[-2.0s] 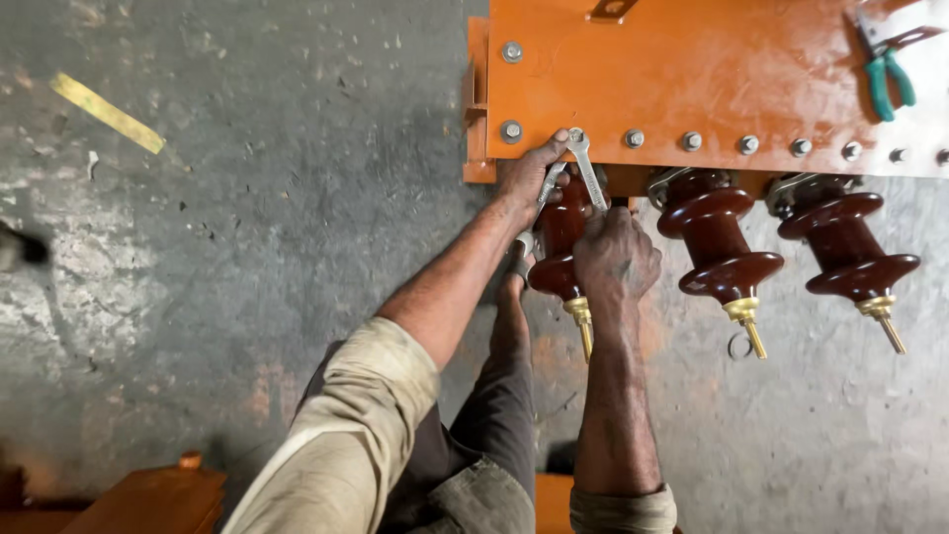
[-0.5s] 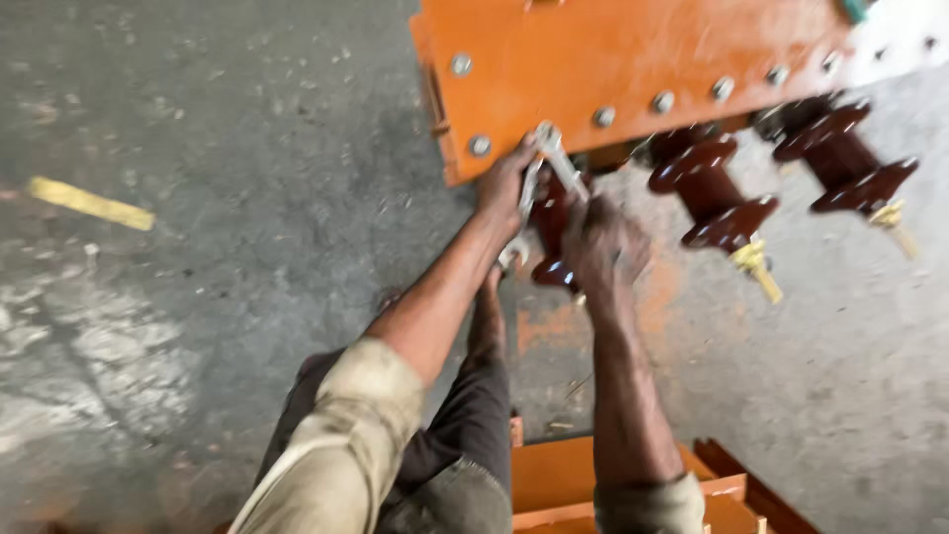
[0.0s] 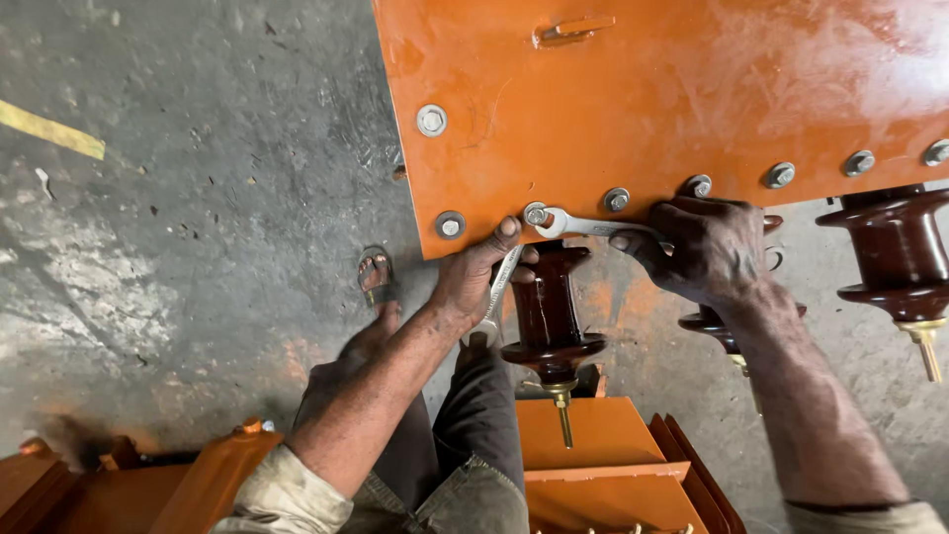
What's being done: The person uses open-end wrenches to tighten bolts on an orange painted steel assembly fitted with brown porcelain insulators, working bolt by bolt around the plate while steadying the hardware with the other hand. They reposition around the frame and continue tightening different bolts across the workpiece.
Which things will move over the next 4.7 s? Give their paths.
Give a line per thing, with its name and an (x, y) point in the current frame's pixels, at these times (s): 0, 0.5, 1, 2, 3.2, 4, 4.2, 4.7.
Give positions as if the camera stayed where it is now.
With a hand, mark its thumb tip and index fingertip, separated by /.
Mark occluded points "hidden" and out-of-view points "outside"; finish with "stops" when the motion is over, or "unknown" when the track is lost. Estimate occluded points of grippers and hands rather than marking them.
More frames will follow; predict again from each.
silver open-end wrench: (601, 227) (596, 205) (572, 205) (533, 249) (531, 274) (446, 281) (432, 268) (490, 292)
silver open-end wrench: (501, 282) (505, 268) (514, 239) (425, 281) (387, 295) (398, 284) (395, 283) (387, 281)
left hand: (508, 222)/(522, 216) (516, 202)/(525, 192) (535, 162)/(549, 148) (452, 253)/(476, 237) (471, 258)/(478, 254) (496, 243)/(495, 235) (488, 211)/(496, 221) (435, 201)/(452, 214)
right hand: (612, 243)/(643, 237) (616, 203)/(642, 211) (576, 249)/(587, 275) (556, 251)/(573, 238) (625, 213)/(626, 240) (423, 294)/(449, 304) (379, 287)/(412, 292) (503, 319)/(527, 322)

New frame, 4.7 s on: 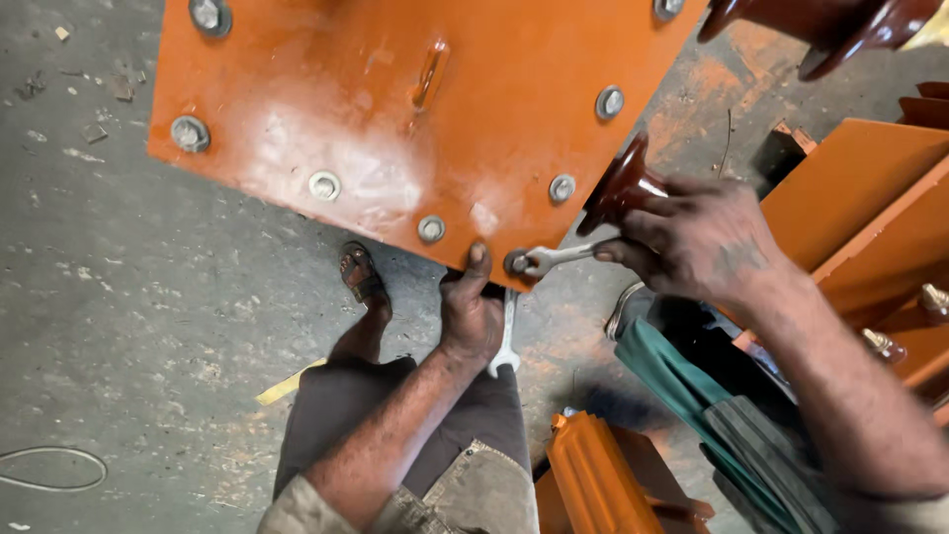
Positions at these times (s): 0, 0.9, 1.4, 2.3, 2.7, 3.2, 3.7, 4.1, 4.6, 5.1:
silver open-end wrench: (581, 251) (532, 264) (589, 314) (575, 210) (527, 254) (572, 264) (563, 235) (580, 223) (515, 305) (534, 346)
silver open-end wrench: (509, 322) (508, 313) (507, 309) (502, 295) (487, 282) (503, 316) (502, 319) (506, 303) (499, 311) (345, 332)
left hand: (475, 244)/(497, 229) (551, 199)/(552, 192) (493, 218)/(523, 228) (528, 208)/(531, 207) (545, 192)/(542, 183) (483, 218)/(522, 236) (519, 238)/(521, 225) (543, 216)/(536, 198) (516, 259)/(516, 241) (357, 300)/(367, 296)
right hand: (611, 259)/(633, 239) (530, 295)/(549, 298) (594, 332)/(638, 345) (572, 230)/(593, 199) (510, 287)/(526, 291) (588, 284)/(630, 271) (577, 244)/(591, 204) (573, 238)/(624, 228) (518, 326)/(530, 333) (543, 356)/(559, 345)

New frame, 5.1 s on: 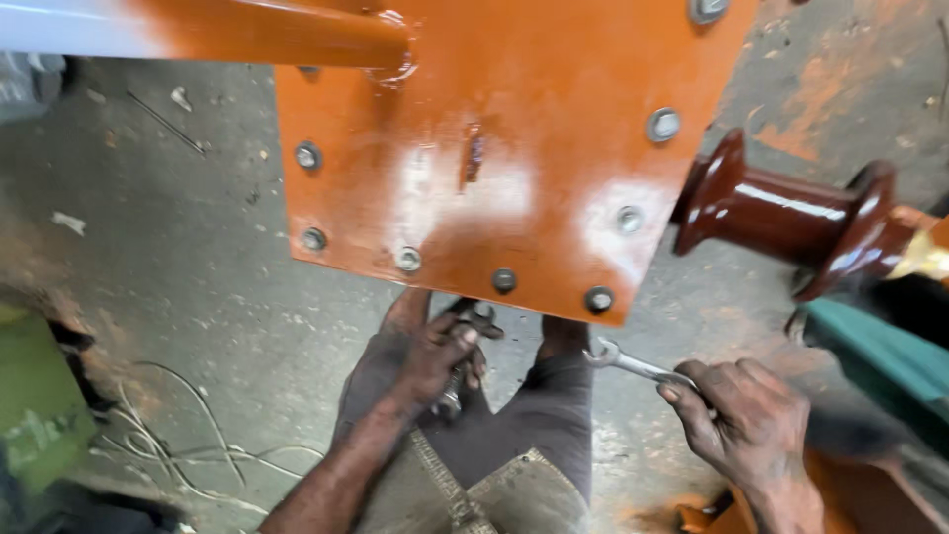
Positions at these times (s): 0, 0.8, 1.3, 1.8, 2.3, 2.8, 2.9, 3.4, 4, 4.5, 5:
silver open-end wrench: (649, 371) (510, 247) (381, 264) (506, 279) (494, 255) (383, 294) (377, 281) (487, 291) (470, 228) (516, 258) (425, 456)
silver open-end wrench: (463, 363) (422, 295) (428, 292) (429, 295) (425, 299) (415, 312) (413, 302) (410, 307) (399, 303) (415, 273) (428, 257)
left hand: (469, 333)/(479, 328) (445, 266)/(465, 254) (436, 254)/(457, 243) (432, 253)/(458, 243) (423, 260)/(449, 245) (420, 274)/(442, 257) (413, 276)/(435, 259) (400, 277)/(424, 252) (408, 243)/(418, 231) (429, 194)/(432, 188) (415, 179)/(444, 195)
right hand: (662, 382)/(679, 370) (521, 259)/(559, 262) (368, 293)/(354, 271) (526, 306)/(552, 310) (517, 259)/(544, 248) (317, 320)/(332, 308) (327, 299)/(317, 301) (511, 311)/(541, 325) (476, 241)/(508, 210) (514, 306)/(541, 296) (428, 466)/(433, 471)

